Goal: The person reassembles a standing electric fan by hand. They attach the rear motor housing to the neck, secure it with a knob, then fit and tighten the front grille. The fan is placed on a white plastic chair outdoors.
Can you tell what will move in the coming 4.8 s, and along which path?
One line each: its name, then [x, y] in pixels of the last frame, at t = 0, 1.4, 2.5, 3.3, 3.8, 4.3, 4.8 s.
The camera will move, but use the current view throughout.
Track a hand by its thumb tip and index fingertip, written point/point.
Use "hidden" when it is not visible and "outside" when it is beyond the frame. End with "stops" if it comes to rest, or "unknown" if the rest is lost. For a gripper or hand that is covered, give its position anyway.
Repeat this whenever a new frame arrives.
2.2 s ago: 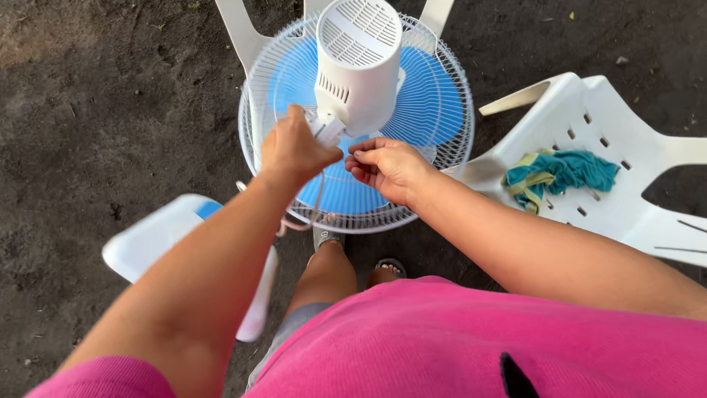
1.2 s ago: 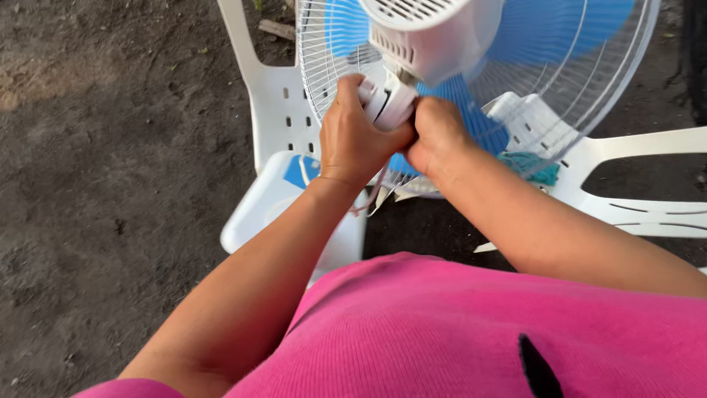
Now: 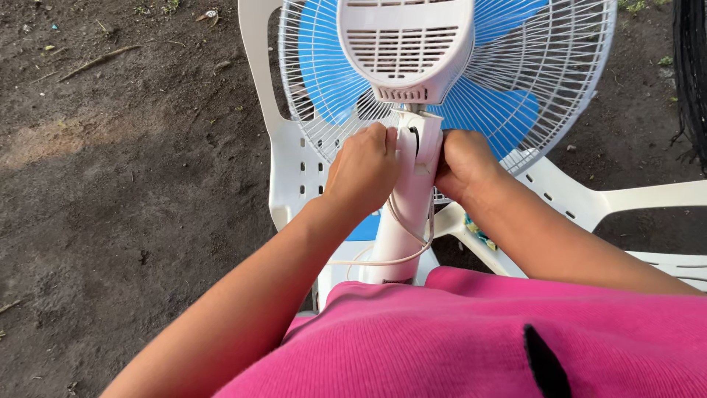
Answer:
white electric fan with blue blades: [409, 83] [393, 84] [371, 83] [373, 75] [378, 78] [391, 77] [395, 61]
left hand: [392, 131]/[385, 151] [407, 47]/outside [377, 51]/[362, 12] [382, 49]/outside [389, 51]/outside [403, 51]/outside [394, 33]/outside
right hand: [434, 137]/[415, 132] [399, 130]/[383, 123] [387, 123]/[388, 120] [387, 118]/[391, 112] [395, 113]/[390, 120] [362, 100]/[379, 108] [370, 100]/[384, 89]

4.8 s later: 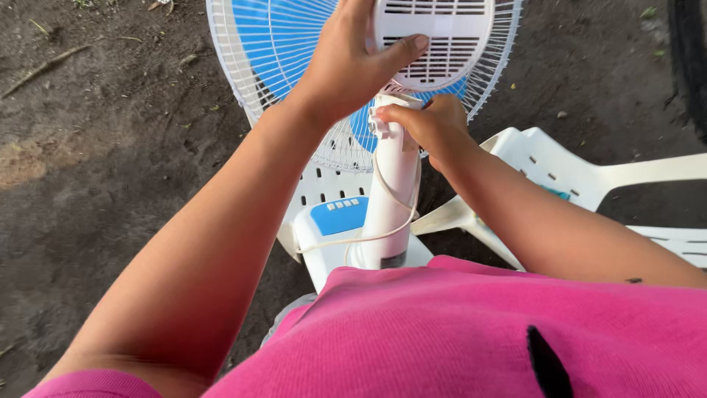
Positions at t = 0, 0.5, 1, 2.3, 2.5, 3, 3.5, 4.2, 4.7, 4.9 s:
white electric fan with blue blades: [414, 77] [407, 78] [383, 65] [340, 83] [334, 85] [356, 103] [346, 73] [353, 58] stops
left hand: [420, 53]/outside [410, 57]/outside [383, 123]/[382, 40] [324, 119]/[284, 111] [314, 129]/[328, 144] [353, 173]/[348, 135] [335, 116]/[320, 101] [332, 71]/[342, 81] [341, 71]/[352, 82] [332, 72]/[343, 84]
right hand: [385, 118]/[395, 101] [372, 109]/[381, 90] [360, 104]/[375, 68] [398, 85]/[343, 125] [396, 87]/[343, 127] [417, 87]/[355, 107] [378, 111]/[352, 115] [347, 139]/[352, 108] [362, 130]/[368, 120] [363, 129]/[366, 125]

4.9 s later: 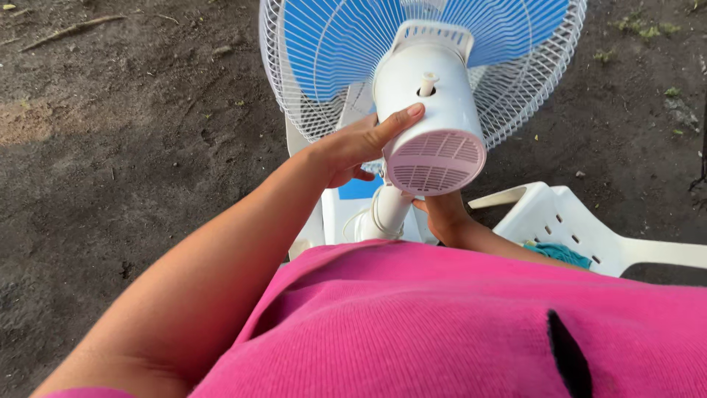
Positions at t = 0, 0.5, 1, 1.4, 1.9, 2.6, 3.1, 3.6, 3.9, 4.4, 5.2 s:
white electric fan with blue blades: [425, 88] [422, 94] [417, 94] [415, 99] [413, 100] [404, 97] [400, 92] [402, 88] [398, 92] [396, 93] [395, 96]
left hand: [417, 111]/[406, 118] [384, 111]/[390, 122] [351, 118]/[380, 137] [372, 183]/[368, 183] [386, 177]/[386, 174] [378, 177]/[378, 159] [376, 159]/[377, 157] [386, 178]/[388, 170] [388, 175]/[380, 185] [377, 174]/[381, 161] [371, 175]/[372, 160]
right hand: [417, 167]/[413, 161] [421, 174]/[416, 160] [418, 171]/[419, 158] [417, 171]/[419, 160] [417, 171]/[422, 161] [414, 172]/[412, 169] [414, 166]/[413, 172] [410, 162]/[412, 171] [410, 165]/[410, 174] [406, 169]/[404, 177] [409, 167]/[410, 174]

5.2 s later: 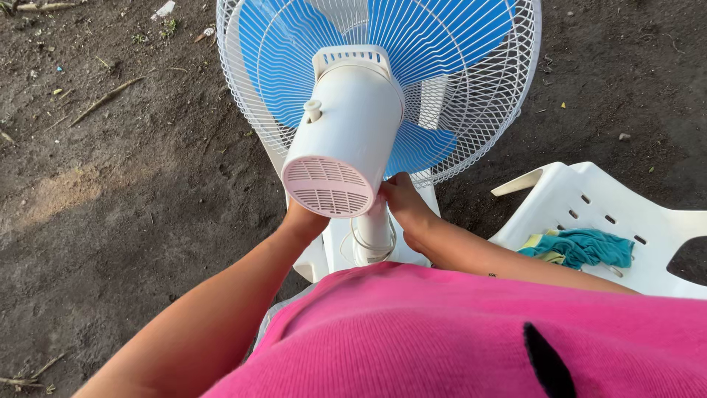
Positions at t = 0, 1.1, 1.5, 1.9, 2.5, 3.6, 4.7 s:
white electric fan with blue blades: [348, 113] [352, 120] [355, 116] [356, 112] [365, 103] [367, 104] [367, 110]
left hand: [341, 194]/[341, 180] [360, 211]/[367, 200] [355, 206]/[360, 198] [360, 201]/[366, 191] [357, 195]/[361, 194] [363, 186]/[362, 196] [367, 193]/[366, 195]
right hand: [372, 182]/[381, 187] [382, 176]/[380, 190] [385, 182]/[386, 193] stops

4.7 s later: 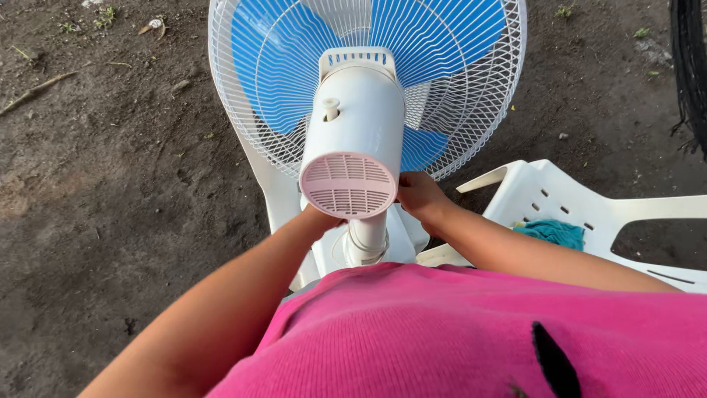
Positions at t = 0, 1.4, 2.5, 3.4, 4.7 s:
left hand: [358, 197]/[356, 198] [368, 193]/[376, 173] unknown
right hand: [382, 187]/[380, 193] [391, 188]/[389, 187] [428, 177]/[420, 164] [391, 194]/[388, 188] [378, 176]/[380, 186]

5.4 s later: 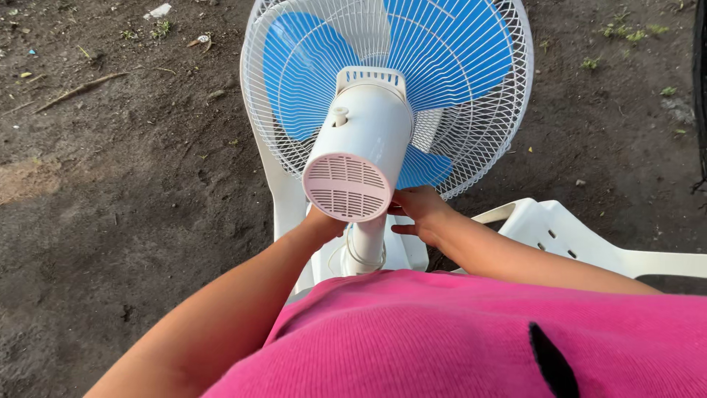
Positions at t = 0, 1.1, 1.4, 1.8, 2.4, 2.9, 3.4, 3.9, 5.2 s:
white electric fan with blue blades: [365, 124] [365, 124] [366, 125] [385, 131] [441, 142] [477, 164] [486, 183] [490, 194] [435, 129]
left hand: [361, 206]/[360, 208] [355, 208]/[357, 206] [311, 108]/[357, 131] [348, 107]/[383, 121] [430, 109]/[428, 140] [474, 137]/[456, 167] [487, 162]/[471, 183] [439, 151]/[449, 183] [433, 91]/[414, 118]
right hand: [385, 192]/[384, 201] [385, 194]/[382, 205] [385, 194]/[380, 200] [345, 232]/[358, 196] [402, 190]/[425, 171] [438, 209]/[446, 198] [454, 229]/[458, 216] [467, 248]/[475, 230] [443, 140]/[439, 127]

